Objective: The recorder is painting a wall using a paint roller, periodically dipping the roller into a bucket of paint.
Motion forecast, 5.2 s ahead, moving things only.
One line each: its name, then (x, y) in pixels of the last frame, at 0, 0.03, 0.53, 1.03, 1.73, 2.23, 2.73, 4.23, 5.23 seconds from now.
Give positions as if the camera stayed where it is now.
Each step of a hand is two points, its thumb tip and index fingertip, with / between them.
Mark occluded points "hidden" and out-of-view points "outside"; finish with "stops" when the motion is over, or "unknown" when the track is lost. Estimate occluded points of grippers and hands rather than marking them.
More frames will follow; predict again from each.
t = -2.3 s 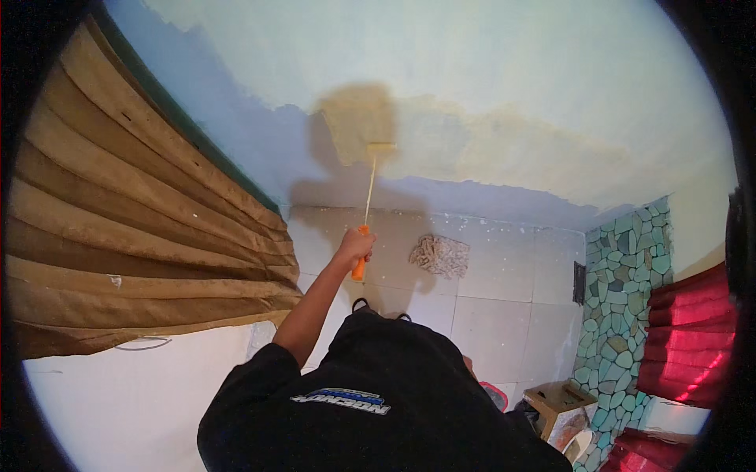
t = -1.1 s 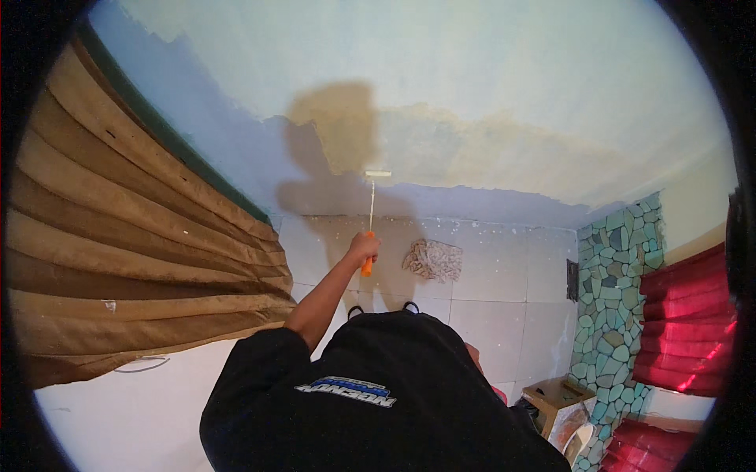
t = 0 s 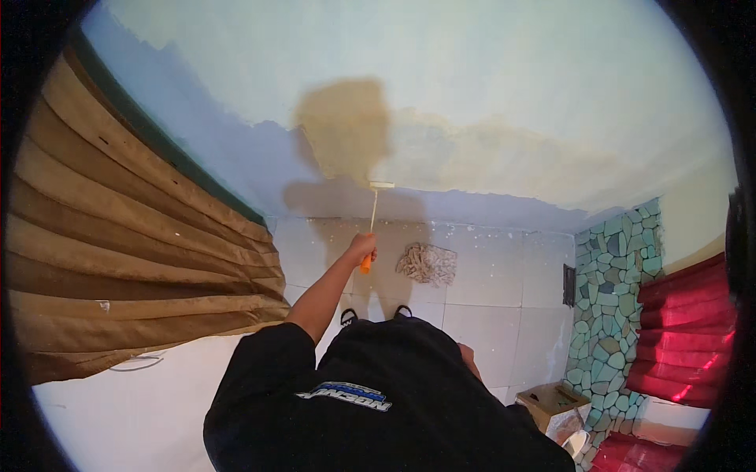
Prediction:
paint roller with orange handle: (372, 224) (372, 223) (356, 215) (362, 221) (353, 220) (355, 220) (356, 221) (342, 221) (298, 206)
left hand: (378, 235)/(376, 243) (378, 235)/(376, 243) (357, 250)/(352, 259) (364, 238)/(359, 248) (357, 244)/(353, 254) (359, 240)/(356, 251) (361, 231)/(359, 241) (353, 227)/(352, 237) (299, 242)/(299, 253)
right hand: (448, 348)/(451, 349) (449, 348)/(451, 349) (443, 344)/(446, 343) (448, 348)/(449, 347) (444, 346)/(446, 345) (444, 346)/(445, 344) (450, 356)/(452, 354) (450, 348)/(451, 346) (443, 330)/(444, 328)

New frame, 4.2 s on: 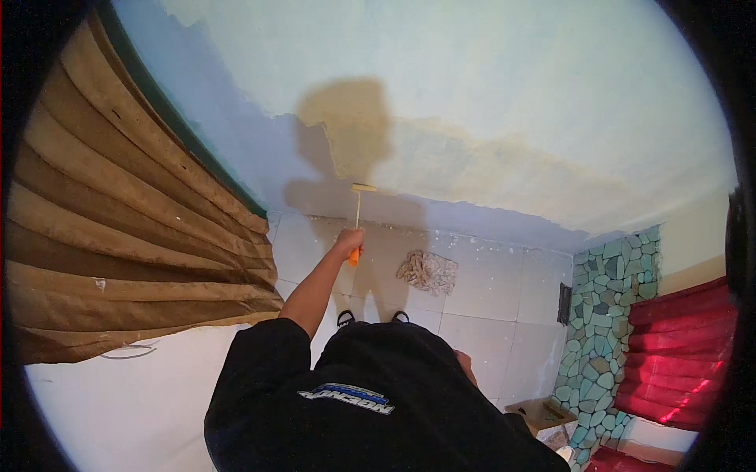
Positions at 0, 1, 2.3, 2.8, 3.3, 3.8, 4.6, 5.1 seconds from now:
paint roller with orange handle: (357, 222) (326, 204) (367, 218) (356, 216) (349, 219) (336, 213) stops
left hand: (367, 230)/(365, 239) (324, 242)/(321, 253) (356, 235)/(352, 245) (353, 240)/(350, 251) (348, 235)/(344, 246) (334, 238)/(328, 247) (340, 235)/(332, 242) (340, 232)/(333, 239)
right hand: (447, 358)/(447, 356) (442, 340)/(443, 338) (435, 368)/(437, 369) (441, 353)/(442, 351) (442, 366)/(442, 366) (441, 356)/(440, 355) (437, 365)/(438, 365) (439, 357)/(440, 356)

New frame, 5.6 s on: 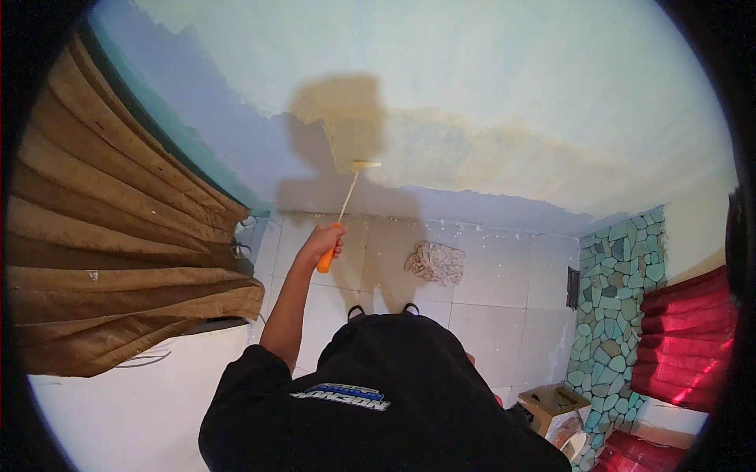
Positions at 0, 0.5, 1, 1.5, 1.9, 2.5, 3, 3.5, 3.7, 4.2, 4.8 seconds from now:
paint roller with orange handle: (343, 212) (331, 215) (345, 219) (349, 222) (335, 223) (332, 216) (338, 216) (332, 217) (323, 216) (317, 212) (316, 213)
left hand: (342, 231)/(337, 238) (332, 237)/(326, 244) (348, 234)/(344, 240) (354, 235)/(350, 240) (342, 241)/(340, 245) (337, 227)/(334, 233) (342, 230)/(338, 236) (337, 226)/(334, 231) (326, 228)/(322, 235) (322, 217)/(316, 224) (322, 226)/(315, 234)
right hand: (452, 354)/(453, 355) (450, 348)/(452, 348) (454, 355)/(455, 354) (452, 351)/(454, 351) (451, 356)/(451, 356) (462, 343)/(458, 343) (446, 372)/(448, 372) (450, 362)/(450, 362) (435, 373)/(435, 366) (436, 364)/(437, 362) (424, 375)/(426, 375)

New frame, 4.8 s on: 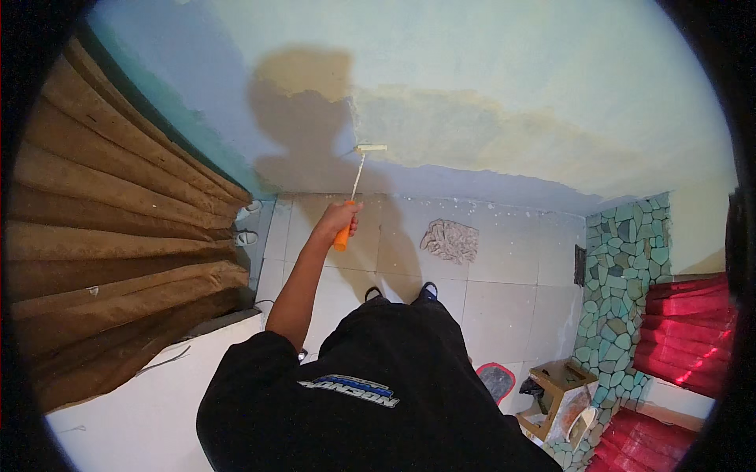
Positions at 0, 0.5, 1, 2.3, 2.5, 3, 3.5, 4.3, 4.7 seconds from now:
paint roller with orange handle: (353, 194) (366, 187) (355, 184) (345, 177) (335, 179) (346, 184) (339, 184) (359, 191) (368, 193)
left hand: (359, 207)/(353, 215) (365, 190)/(361, 196) (357, 195)/(354, 203) (349, 181)/(343, 186) (341, 186)/(337, 192) (353, 192)/(351, 196) (342, 196)/(339, 204) (367, 200)/(364, 207) (375, 206)/(373, 215)
right hand: (451, 352)/(452, 352) (458, 350)/(459, 352) (481, 301)/(476, 303) (449, 327)/(447, 328) (444, 339)/(445, 340) (443, 316)/(440, 318) (433, 352)/(433, 351) (442, 339)/(438, 340) (435, 350)/(437, 350)

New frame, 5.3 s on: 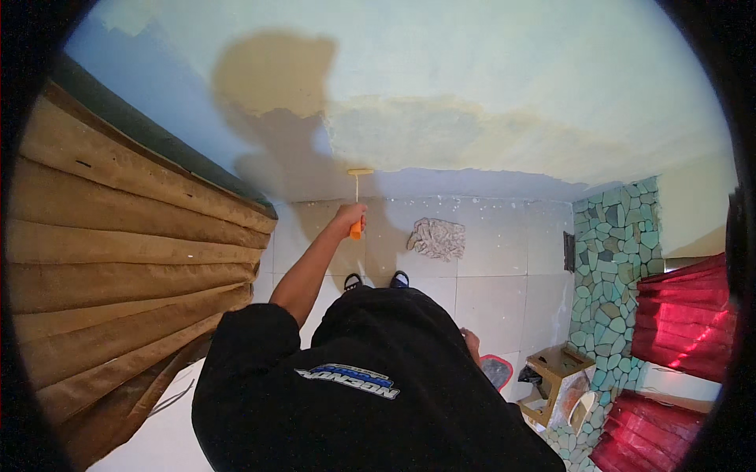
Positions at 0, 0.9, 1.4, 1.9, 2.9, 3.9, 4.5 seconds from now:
paint roller with orange handle: (357, 201) (374, 202) (380, 202) (391, 209) (371, 222) (381, 215) (357, 228)
left hand: (363, 208)/(361, 213) (377, 215)/(374, 223) (387, 209)/(385, 216) (397, 225)/(395, 232) (381, 276)/(376, 283) (388, 233)/(385, 240) (369, 261)/(364, 270)
right hand: (460, 330)/(457, 328) (479, 326)/(474, 327) (481, 325)/(478, 326) (485, 325)/(483, 324) (467, 327)/(466, 326) (465, 340)/(462, 337) (461, 334)/(458, 334)

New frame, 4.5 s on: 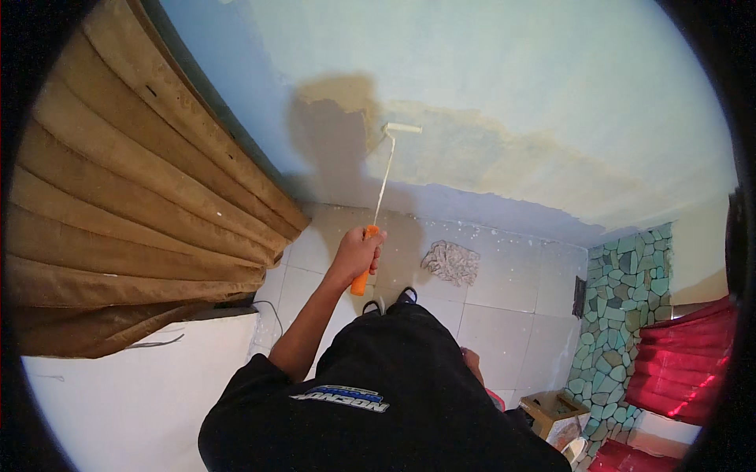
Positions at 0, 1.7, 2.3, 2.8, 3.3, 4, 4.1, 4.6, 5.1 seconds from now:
paint roller with orange handle: (379, 204) (380, 205) (364, 201) (370, 210) (373, 208) (337, 197) (331, 195) (335, 196) (342, 196)
left hand: (384, 236)/(378, 246) (387, 223)/(384, 231) (369, 240)/(362, 247) (375, 234)/(371, 242) (378, 220)/(376, 226) (340, 225)/(336, 236) (333, 224)/(330, 235) (335, 217)/(327, 224) (344, 216)/(336, 219)
right hand: (458, 352)/(455, 353) (446, 383)/(445, 381) (446, 353)/(444, 353) (449, 364)/(447, 364) (448, 366)/(447, 364) (445, 351)/(442, 352) (445, 348)/(442, 350) (445, 353)/(444, 355) (447, 355)/(447, 355)

